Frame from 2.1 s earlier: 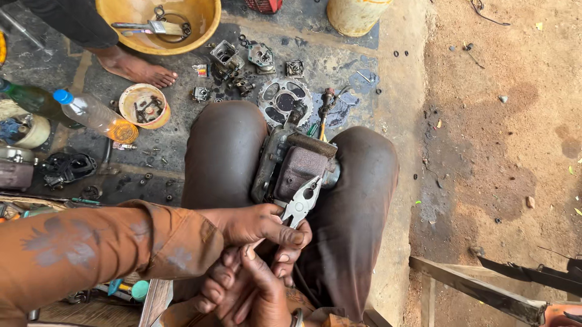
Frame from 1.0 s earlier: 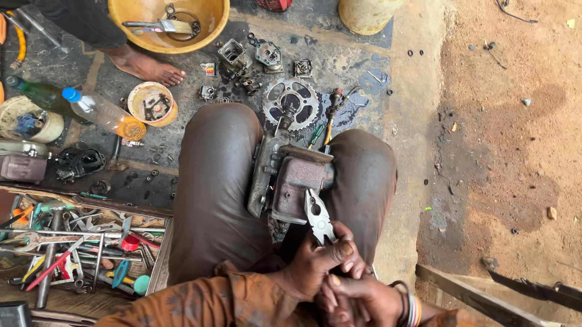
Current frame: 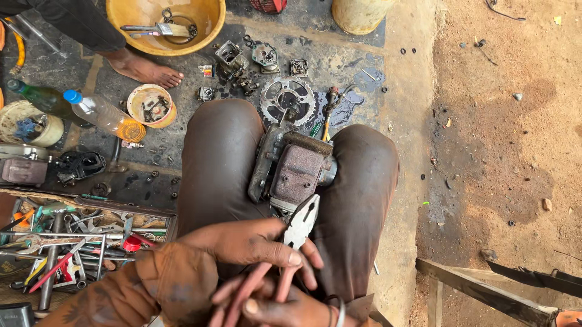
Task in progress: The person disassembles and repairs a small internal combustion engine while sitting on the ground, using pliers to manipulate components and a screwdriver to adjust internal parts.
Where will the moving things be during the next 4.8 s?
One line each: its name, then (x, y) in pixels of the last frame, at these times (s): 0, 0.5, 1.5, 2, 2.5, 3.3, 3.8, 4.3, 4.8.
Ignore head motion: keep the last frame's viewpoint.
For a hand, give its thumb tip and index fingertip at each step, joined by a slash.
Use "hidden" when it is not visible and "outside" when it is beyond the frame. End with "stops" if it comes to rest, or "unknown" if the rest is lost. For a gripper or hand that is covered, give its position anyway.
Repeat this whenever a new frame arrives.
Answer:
red-handled combination pliers: (293, 241) (279, 214) (289, 210) (292, 207) (294, 207) (297, 206) (298, 210) (297, 219) (306, 231)
left hand: (294, 256)/(313, 260) (273, 224)/(277, 230) (280, 228)/(276, 236) (285, 230)/(282, 234) (290, 226)/(291, 232) (297, 231)/(302, 237) (296, 239)/(303, 243) (303, 243)/(300, 245) (319, 252)/(314, 253)
right hand: (252, 300)/(226, 295) (227, 261)/(208, 228) (274, 242)/(226, 233) (273, 242)/(238, 221) (277, 239)/(238, 244) (276, 256)/(245, 246) (271, 269)/(251, 254) (278, 277)/(269, 258) (294, 289)/(296, 270)

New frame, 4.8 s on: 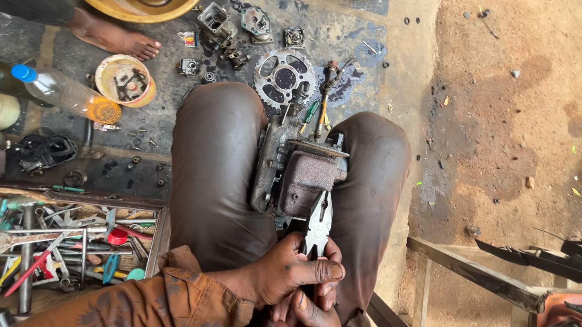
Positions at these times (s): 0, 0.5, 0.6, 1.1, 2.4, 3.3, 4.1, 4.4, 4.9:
red-handled combination pliers: (317, 236) (334, 234) (336, 232) (351, 228) (309, 225) (335, 229) (349, 251) (414, 195) hidden
left hand: (341, 270)/(332, 268) (372, 258)/(364, 255) (376, 254)/(367, 252) (397, 236)/(384, 230) (325, 266)/(316, 265) (375, 247)/(367, 247) (344, 281)/(344, 243) (290, 244)/(305, 154) (286, 209)/(342, 135)
right hand: (305, 295)/(303, 271) (343, 281)/(326, 247) (350, 275)/(331, 242) (387, 254)/(349, 226) (289, 273)/(274, 270) (358, 274)/(338, 252) (372, 263)/(351, 242) (411, 229)/(395, 215) (382, 235)/(382, 238)

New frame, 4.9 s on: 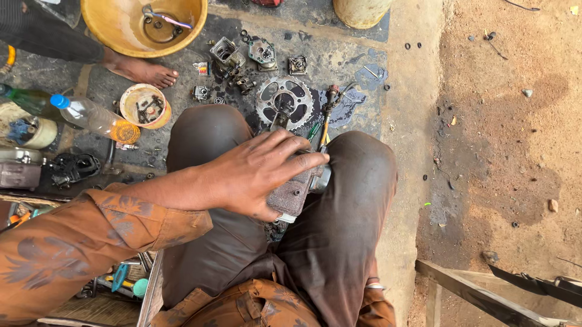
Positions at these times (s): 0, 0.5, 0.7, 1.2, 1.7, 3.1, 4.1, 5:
small engine with rusty muffler: (291, 179) (273, 138) (274, 132) (291, 139) (284, 149) (324, 88) (273, 100) (296, 127)
left hand: (277, 221)/(324, 154) (251, 150)/(265, 84) (253, 148)/(266, 82) (261, 137)/(285, 94) (249, 129)/(285, 92) (300, 113)/(264, 34) (267, 88)/(259, 62) (267, 114)/(277, 68)
right hand: (401, 254)/(403, 258) (423, 238)/(424, 240) (492, 236)/(488, 225) (337, 158)/(347, 105) (307, 164)/(338, 124) (337, 101)/(366, 81) (349, 123)/(362, 99) (342, 134)/(346, 123)

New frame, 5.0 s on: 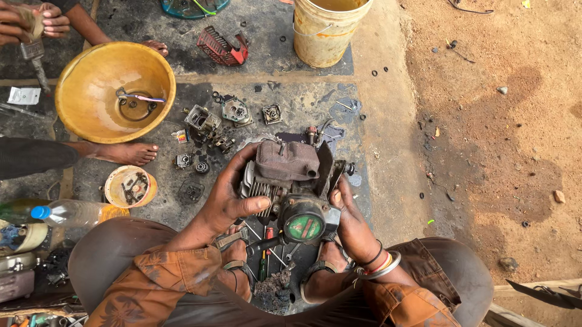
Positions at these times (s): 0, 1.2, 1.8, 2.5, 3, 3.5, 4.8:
small engine with rusty muffler: (291, 191) (262, 159) (264, 158) stops
left hand: (264, 200)/(264, 146) (271, 170)/(273, 124) (272, 174)/(271, 118) (269, 175)/(264, 124) (272, 173)/(265, 122) (272, 174)/(267, 128) (272, 161)/(253, 116)
right hand: (337, 191)/(337, 174) (251, 232)/(256, 217) (248, 249)/(254, 231) (239, 243)/(244, 229) (258, 266)/(262, 247) (287, 303)/(285, 279) (310, 252)/(303, 238)

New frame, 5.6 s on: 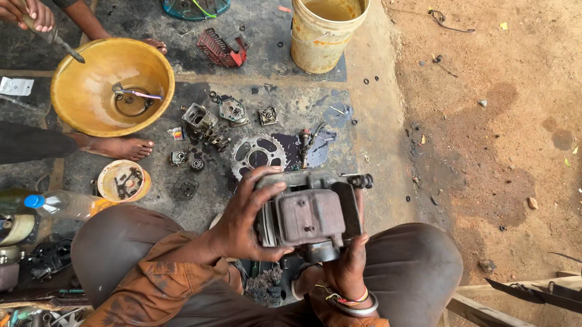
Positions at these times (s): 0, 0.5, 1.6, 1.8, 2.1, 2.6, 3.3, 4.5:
small engine with rusty muffler: (309, 214) (316, 226) (261, 180) (254, 161) (262, 158) (265, 170) (258, 170) (252, 161)
red-handled combination pliers: hidden hidden (334, 255) (334, 255) (334, 255) hidden hidden (288, 203)
left hand: (288, 248)/(278, 183) (290, 267)/(290, 205) (255, 185)/(236, 164) (254, 170)/(228, 146) (270, 179)/(264, 138) (268, 196)/(275, 157) (256, 194)/(258, 155) (262, 193)/(283, 165)
right hand: (369, 231)/(351, 197) (390, 250)/(384, 193) (255, 269)/(248, 253) (259, 274)/(250, 257) (260, 280)/(248, 258) (510, 280)/(521, 275) (342, 290)/(357, 283) (285, 226)/(289, 201)

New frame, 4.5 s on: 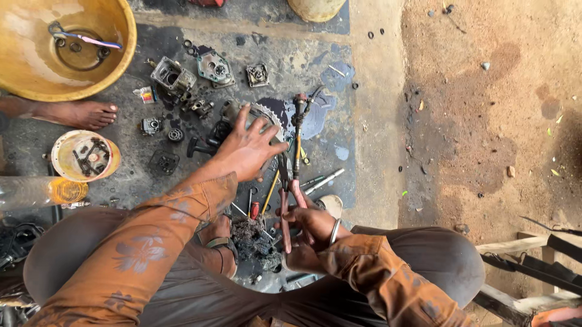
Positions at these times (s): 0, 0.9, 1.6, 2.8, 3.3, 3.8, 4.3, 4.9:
left hand: (259, 176)/(285, 145) (272, 157)/(285, 156) (281, 152)/(288, 152) (283, 157)/(288, 156) (287, 153)/(289, 146) (268, 159)/(274, 150) (268, 162)/(289, 149) (284, 156)/(291, 152)
right hand: (289, 217)/(289, 185) (277, 195)/(280, 186) (276, 188)/(285, 178) (280, 193)/(280, 189) (284, 188)/(278, 195) (267, 211)/(273, 194) (264, 216)/(284, 179) (288, 216)/(299, 183)

